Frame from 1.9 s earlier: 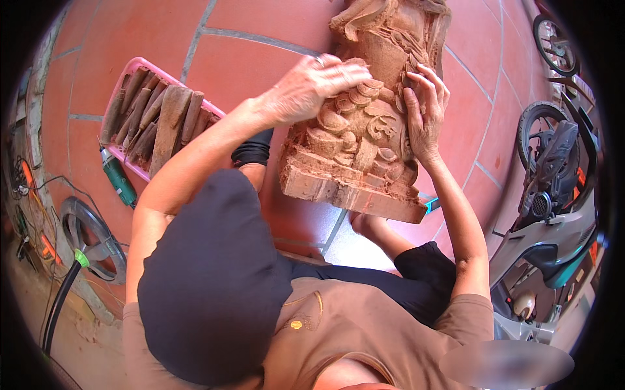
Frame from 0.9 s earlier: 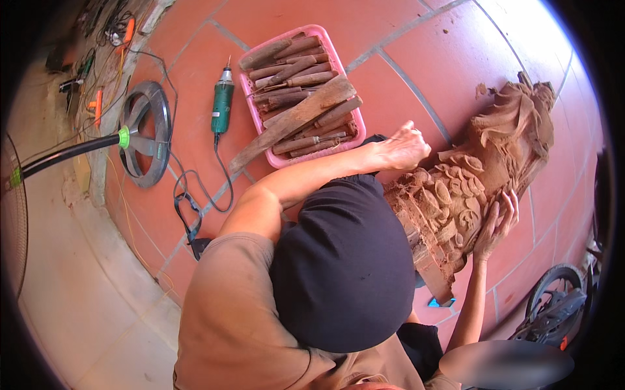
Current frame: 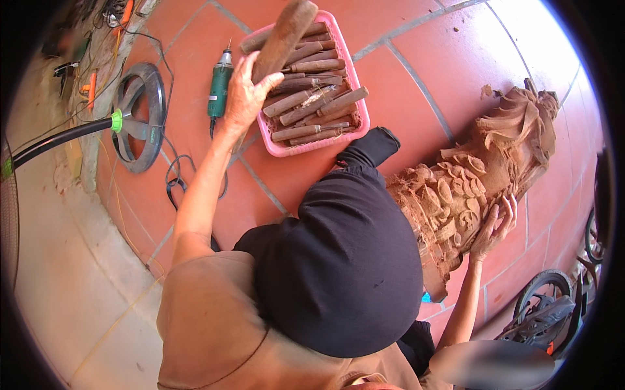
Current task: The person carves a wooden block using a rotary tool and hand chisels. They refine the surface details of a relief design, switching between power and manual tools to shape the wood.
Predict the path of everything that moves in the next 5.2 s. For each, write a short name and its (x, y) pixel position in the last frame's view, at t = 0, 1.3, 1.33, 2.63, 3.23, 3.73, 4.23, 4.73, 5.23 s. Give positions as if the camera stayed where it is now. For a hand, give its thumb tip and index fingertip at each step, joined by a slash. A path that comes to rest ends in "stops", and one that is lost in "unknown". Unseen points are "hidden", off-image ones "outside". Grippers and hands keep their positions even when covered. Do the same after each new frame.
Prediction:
long flat wooden mallet: (270, 58) (312, 89) (312, 90) (344, 94) stops
wooden-handled chisel: (340, 102) (340, 102) (340, 102) (321, 56) (361, 75) (409, 99) (439, 127) (429, 123) (419, 147)
left hand: (283, 78)/(264, 55) (309, 101)/(309, 74) (308, 100)/(307, 75) (334, 71)/(332, 67) (359, 72)/(368, 66) (421, 116)/(422, 105) (454, 151)/(456, 145) (449, 146)/(450, 144) (436, 164)/(435, 162)

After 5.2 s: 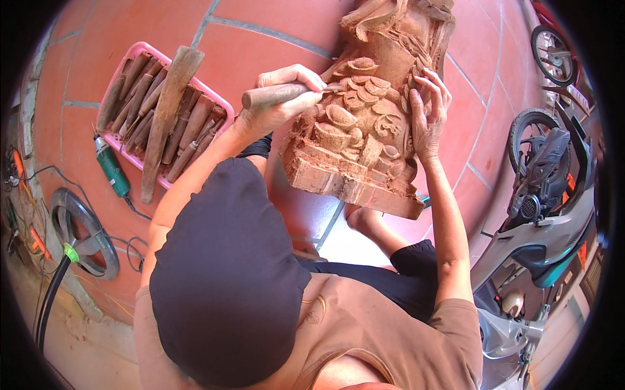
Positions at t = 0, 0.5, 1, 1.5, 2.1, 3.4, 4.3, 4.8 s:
wooden-handled chisel: (286, 94) (302, 97) (295, 97) (295, 95) (290, 93) (315, 73) (295, 65) (285, 74)
left hand: (316, 96)/(312, 95) (327, 99)/(327, 94) (324, 99)/(325, 99) (325, 99)/(321, 99) (321, 98)/(317, 97) (344, 76)/(338, 74) (328, 65)/(326, 64) (315, 72)/(313, 71)

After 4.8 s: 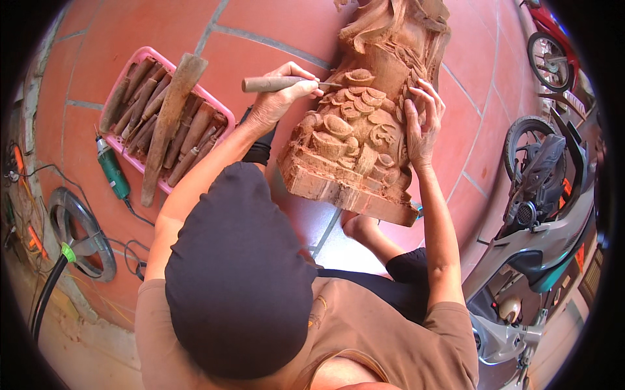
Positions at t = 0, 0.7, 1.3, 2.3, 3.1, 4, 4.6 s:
wooden-handled chisel: (284, 84) (283, 47) (285, 57) (335, 12) (298, 55) (255, 82) (247, 93)
left hand: (313, 82)/(312, 81) (311, 52)/(310, 53) (309, 59)/(309, 58) (363, 18)/(360, 19) (324, 57)/(319, 55) (282, 73)/(281, 71) (272, 83)/(272, 82)
right hand: (408, 102)/(412, 91) (409, 101)/(413, 90) (408, 100)/(411, 90) (408, 102)/(412, 90) (409, 102)/(413, 91) (350, 51)/(349, 48) (359, 52)/(368, 30)

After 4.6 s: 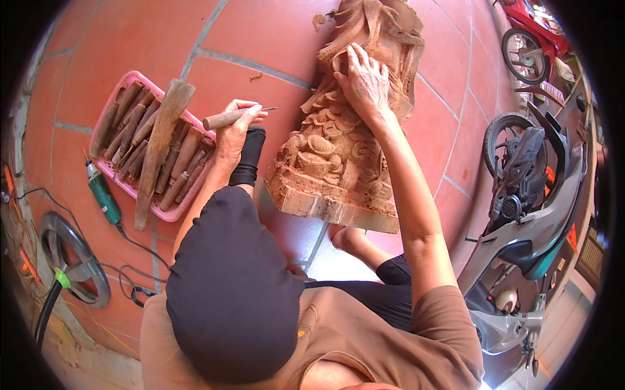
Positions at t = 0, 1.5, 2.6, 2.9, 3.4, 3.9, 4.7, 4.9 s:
wooden-handled chisel: (234, 117) (231, 120) (239, 119) (252, 81) (367, 12) (338, 54) (335, 41) (326, 49)
left hand: (257, 107)/(257, 106) (255, 110)/(255, 109) (262, 112)/(261, 110) (284, 77)/(283, 73) (390, 37)/(380, 36) (356, 60)/(356, 56) (353, 58)/(354, 54) (342, 62)/(346, 58)
right hand: (338, 73)/(347, 51) (366, 56)/(370, 55) (370, 66)/(358, 56) (382, 77)/(379, 70) stops

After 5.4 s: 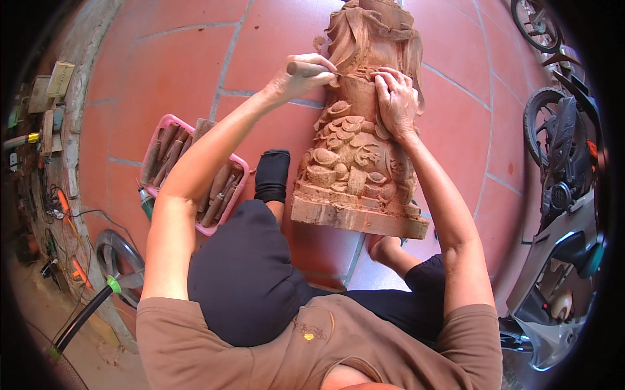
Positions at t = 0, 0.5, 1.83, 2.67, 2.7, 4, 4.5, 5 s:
wooden-handled chisel: (311, 70) (296, 72) (295, 76) (297, 65) (297, 68) (290, 118) (289, 115) (293, 104)
left hand: (333, 77)/(333, 75) (325, 68)/(324, 69) (320, 68)/(320, 70) (326, 72)/(325, 74) (326, 74)/(326, 74) (315, 125)/(313, 120) (316, 121)/(316, 116) (318, 106)/(317, 102)

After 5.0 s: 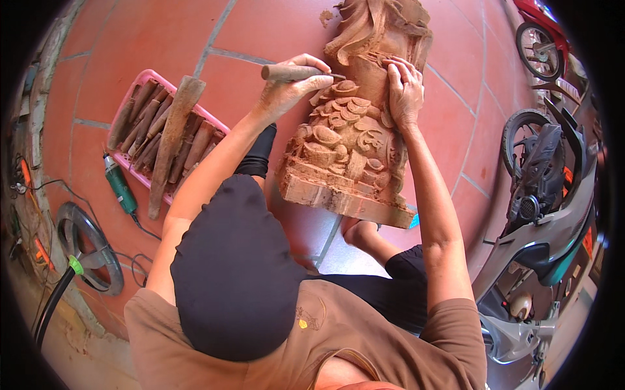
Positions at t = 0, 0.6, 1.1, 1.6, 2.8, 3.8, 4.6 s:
wooden-handled chisel: (297, 73) (282, 78) (297, 102) (290, 101) (283, 99) (237, 74) (247, 69)
left hand: (324, 81)/(324, 76) (312, 86)/(310, 85) (330, 104)/(326, 105) (318, 108)/(320, 103) (310, 116)/(314, 112) (272, 88)/(273, 87) (278, 73)/(279, 77)

